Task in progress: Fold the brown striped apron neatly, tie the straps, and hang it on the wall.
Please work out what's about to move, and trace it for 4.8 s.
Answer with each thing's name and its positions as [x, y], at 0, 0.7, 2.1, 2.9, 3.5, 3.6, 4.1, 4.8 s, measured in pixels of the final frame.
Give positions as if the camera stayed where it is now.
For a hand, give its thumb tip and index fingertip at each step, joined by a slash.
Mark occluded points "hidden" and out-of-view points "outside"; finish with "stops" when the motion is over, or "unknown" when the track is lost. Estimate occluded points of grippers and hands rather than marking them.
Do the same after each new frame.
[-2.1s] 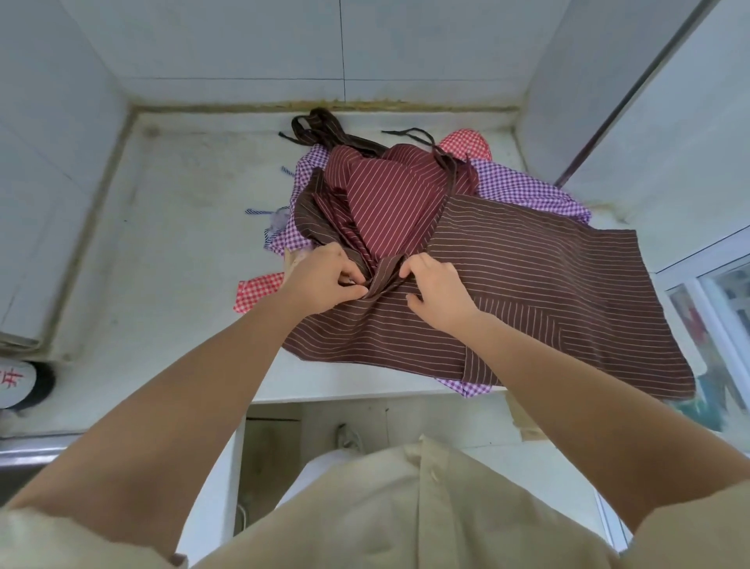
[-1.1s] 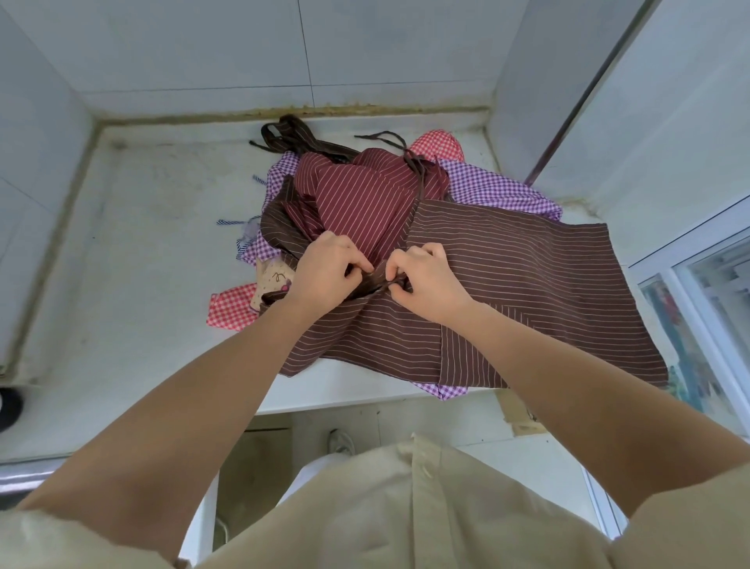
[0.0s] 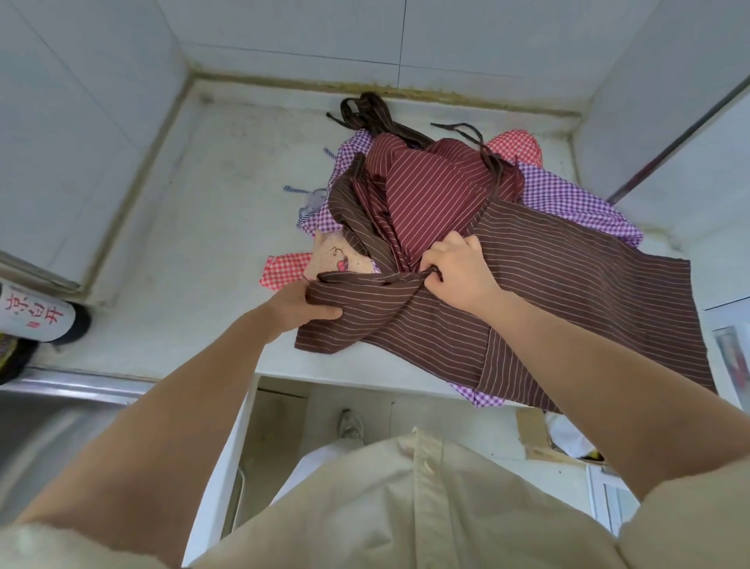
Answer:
brown striped apron: [516, 299] [516, 315] [610, 332] [556, 319] [575, 327] [575, 326] [584, 333] [562, 324]
left hand: [344, 312]/[340, 294] [335, 278]/[344, 277] [556, 323]/[510, 293] [491, 322]/[454, 305] [510, 333]/[478, 326] [506, 334]/[480, 329] [542, 340]/[533, 306] [534, 315]/[527, 273]
right hand: [432, 268]/[423, 271] [410, 282]/[423, 273] [695, 378]/[685, 380] [626, 355]/[626, 357] [679, 361]/[665, 364] [679, 363]/[667, 367] [632, 360]/[651, 326] [611, 336]/[626, 315]

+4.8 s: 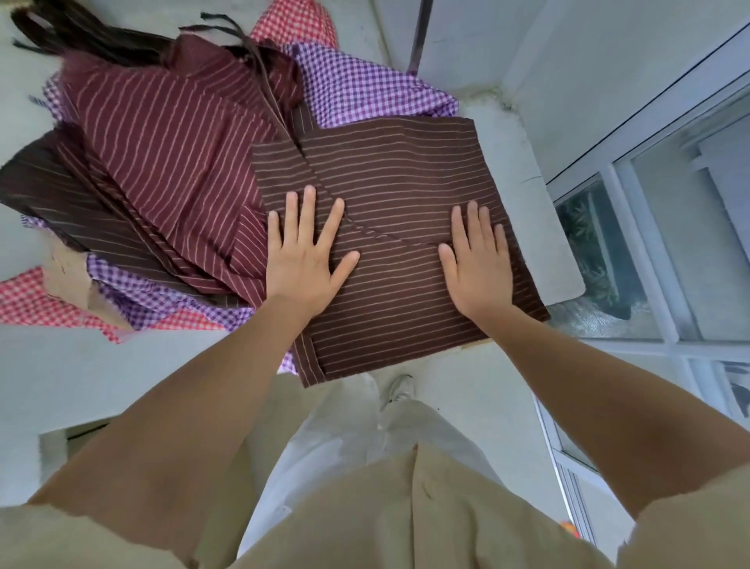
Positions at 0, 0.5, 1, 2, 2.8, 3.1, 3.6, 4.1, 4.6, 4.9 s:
brown striped apron: [393, 246] [379, 245] [383, 238] [403, 248] [423, 253] [442, 225] [468, 228] [472, 232] [502, 250] [506, 250]
left hand: [353, 249]/[334, 200] [274, 146]/[244, 133] [252, 141]/[239, 126] [313, 251]/[292, 212] [361, 286]/[355, 244] [457, 239]/[427, 180] [507, 258]/[491, 199] [457, 220]/[426, 209] [477, 256]/[449, 244] [457, 228]/[452, 231]
right hand: [447, 241]/[463, 210] [376, 156]/[374, 136] [313, 141]/[312, 101] [362, 248]/[361, 205] [388, 268]/[386, 243] [460, 233]/[431, 250] [515, 220]/[481, 233] [505, 251]/[510, 254] [549, 237]/[545, 249] [558, 238]/[547, 230]

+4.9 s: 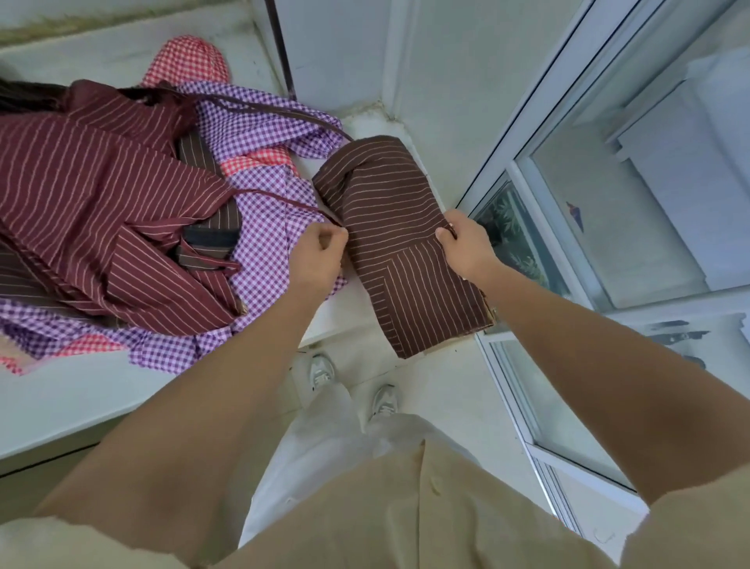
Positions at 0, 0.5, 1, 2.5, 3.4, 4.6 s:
brown striped apron: [401, 244] [396, 231] [339, 221] [329, 234] [330, 220] [336, 216]
purple gingham apron: [267, 205] [245, 179] [140, 174] [162, 203] stops
left hand: [341, 228]/[341, 232] [323, 223]/[289, 176] [217, 189]/[226, 187] [270, 200]/[258, 201] [345, 226]/[330, 195] [369, 224]/[351, 191]
right hand: [441, 228]/[436, 222] [432, 200]/[428, 209] [357, 182]/[357, 191] [352, 187]/[353, 189] [375, 159]/[379, 138] [361, 201]/[353, 167]

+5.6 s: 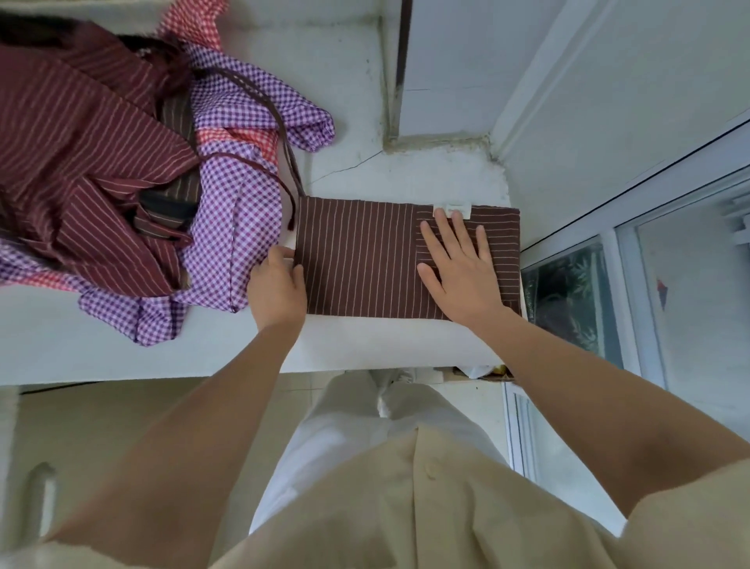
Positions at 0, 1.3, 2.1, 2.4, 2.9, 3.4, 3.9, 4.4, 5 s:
brown striped apron: [407, 260] [396, 273] [369, 203] [371, 242] [382, 249] [378, 255] [379, 258] [373, 257] [370, 234]
left hand: [290, 266]/[285, 254] [348, 275]/[349, 289] [319, 234]/[326, 218] [342, 266]/[335, 254] [330, 251]/[326, 243] [339, 252]/[322, 233] [377, 265]/[366, 228] [363, 316]/[366, 271] [332, 238]/[331, 231]
right hand: [423, 261]/[428, 224] [415, 236]/[408, 245] [423, 226]/[412, 216] [413, 253]/[409, 256] [433, 239]/[435, 242] [423, 246]/[428, 248] [426, 241]/[438, 249] [390, 311]/[390, 251] [407, 224]/[416, 223]

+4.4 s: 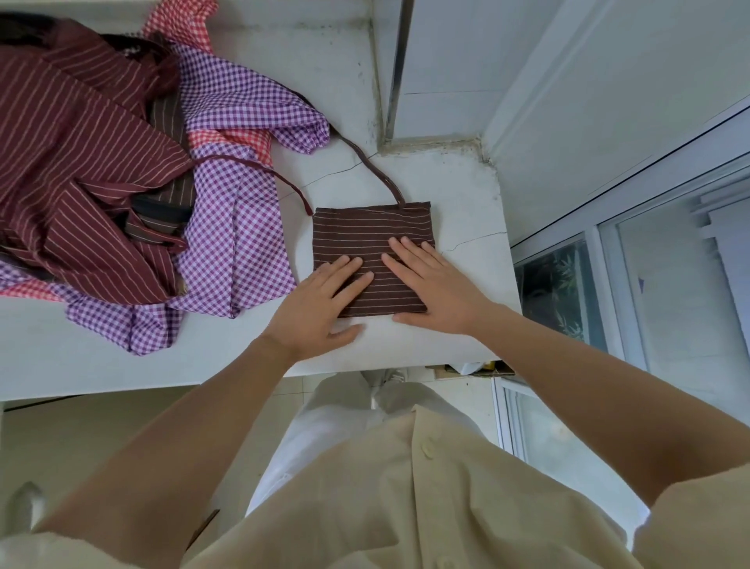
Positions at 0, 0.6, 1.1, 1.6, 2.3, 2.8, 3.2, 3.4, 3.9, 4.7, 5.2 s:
brown striped apron: [373, 258] [368, 236] [369, 232] [378, 243] [388, 303] [387, 378] [357, 485] [364, 503] [363, 510] [333, 516] [329, 539]
left hand: [364, 317]/[365, 272] [331, 240]/[329, 233] [332, 223]/[305, 214] [382, 240]/[355, 214] [412, 304]/[404, 293] [408, 363]/[400, 363] [369, 494]/[375, 478] [357, 534]/[371, 507] [352, 537]/[356, 505] [319, 511]/[334, 484] [323, 529]/[345, 516]
right hand: [391, 311]/[388, 252] [405, 225]/[414, 224] [405, 220]/[430, 202] [407, 233]/[419, 220] [405, 274]/[408, 251] [406, 321]/[415, 333] [386, 381]/[389, 397] [399, 441]/[388, 448] [385, 504]/[393, 509] [354, 531]/[355, 453] [348, 522]/[338, 461]

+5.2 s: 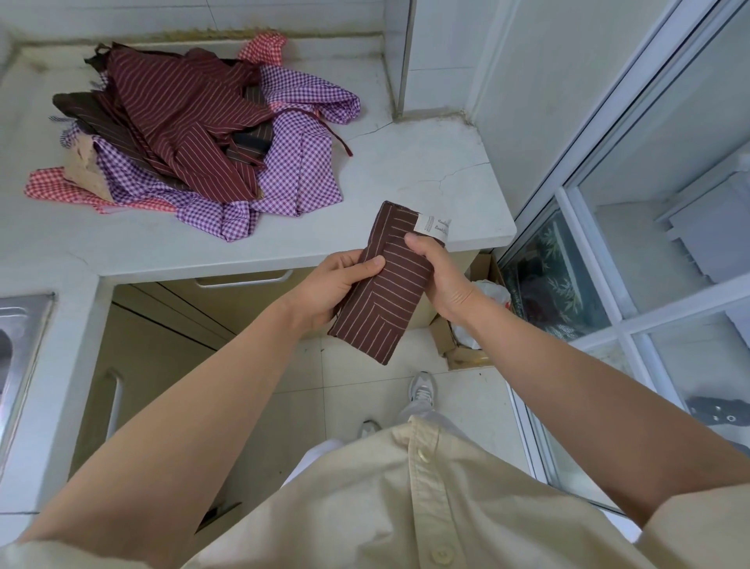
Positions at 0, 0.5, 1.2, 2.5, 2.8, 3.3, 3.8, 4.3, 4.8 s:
brown striped apron: [387, 282] [387, 294] [379, 283] [395, 293] [398, 262] [360, 256] [380, 265] [364, 246] [381, 251]
left hand: [385, 260]/[397, 265] [385, 271]/[397, 284] [379, 258]/[373, 265] [374, 240]/[363, 277] [402, 261]/[389, 256] [354, 246]/[336, 237] [379, 255]/[361, 253] [357, 239]/[341, 240] [369, 245]/[356, 248]
right hand: [403, 239]/[390, 234] [433, 228]/[394, 242] [386, 261]/[385, 263] [398, 263]/[391, 271] [409, 235]/[399, 241] [397, 269]/[399, 279] [394, 258]/[404, 253] [404, 254]/[410, 241] [412, 264]/[407, 244]

